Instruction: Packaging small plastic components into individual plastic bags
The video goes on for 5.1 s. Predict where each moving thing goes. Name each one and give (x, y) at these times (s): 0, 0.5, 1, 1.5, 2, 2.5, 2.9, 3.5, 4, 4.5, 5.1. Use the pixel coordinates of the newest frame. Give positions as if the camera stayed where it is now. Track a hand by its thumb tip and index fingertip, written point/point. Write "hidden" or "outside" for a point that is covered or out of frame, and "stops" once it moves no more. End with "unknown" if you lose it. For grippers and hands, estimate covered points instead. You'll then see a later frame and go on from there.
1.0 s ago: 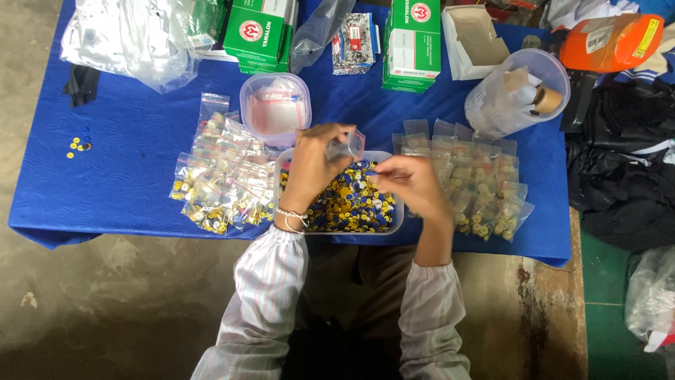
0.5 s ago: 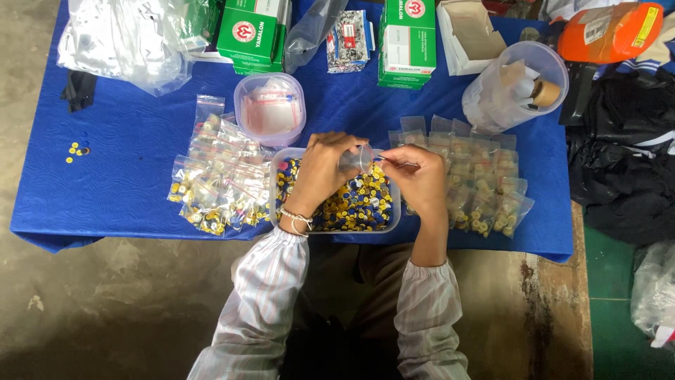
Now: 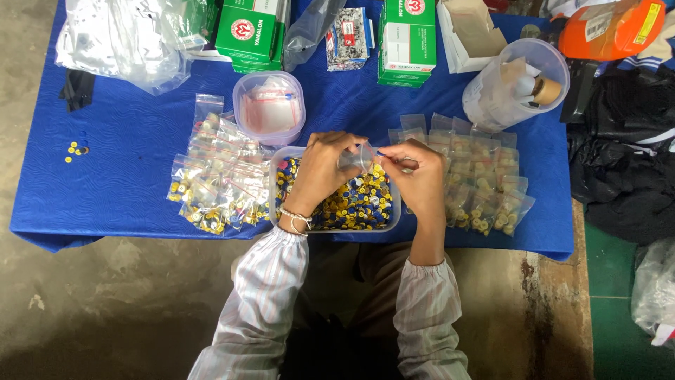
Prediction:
small clear zip bag: (358, 157) (359, 157) (359, 156) (359, 156) (358, 158) (335, 136) (337, 136) (335, 137) (346, 151) (360, 161) (363, 160)
left hand: (363, 171)/(359, 155) (364, 173)/(359, 159) (363, 172)/(359, 156) (362, 168)/(365, 149) (361, 170)/(367, 149) (341, 144)/(338, 125) (344, 148)/(339, 122) (342, 147)/(337, 133) (352, 157)/(355, 139) (360, 166)/(369, 150) (369, 168)/(375, 151)
right hand: (381, 160)/(382, 146) (373, 158)/(380, 146) (375, 157)/(384, 147) (373, 158)/(383, 153) (367, 154)/(375, 155) (353, 169)/(349, 170) (337, 197)/(339, 186) (338, 186)/(340, 182) (382, 172)/(385, 164) (375, 169)/(376, 164) (376, 160)/(380, 154)

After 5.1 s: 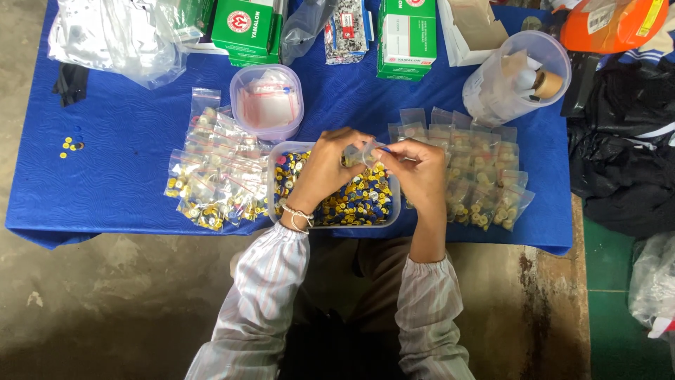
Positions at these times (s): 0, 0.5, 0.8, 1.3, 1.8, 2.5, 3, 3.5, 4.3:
small clear zip bag: (363, 154) (362, 153) (361, 151) (359, 151) (334, 123) (343, 129) (342, 129) (348, 147) (354, 153)
left hand: (369, 162)/(375, 145) (369, 161)/(372, 142) (367, 162)/(370, 142) (366, 160)/(367, 144) (347, 134)/(337, 105) (352, 143)/(347, 110) (352, 143)/(347, 111) (351, 153)/(362, 131) (360, 161)/(362, 150)
right hand: (376, 154)/(380, 148) (375, 156)/(378, 145) (378, 150)/(382, 136) (378, 154)/(370, 136) (390, 134)/(391, 126) (315, 186)/(324, 187) (323, 185)/(326, 188) (376, 161)/(374, 147) (370, 156)/(374, 142)

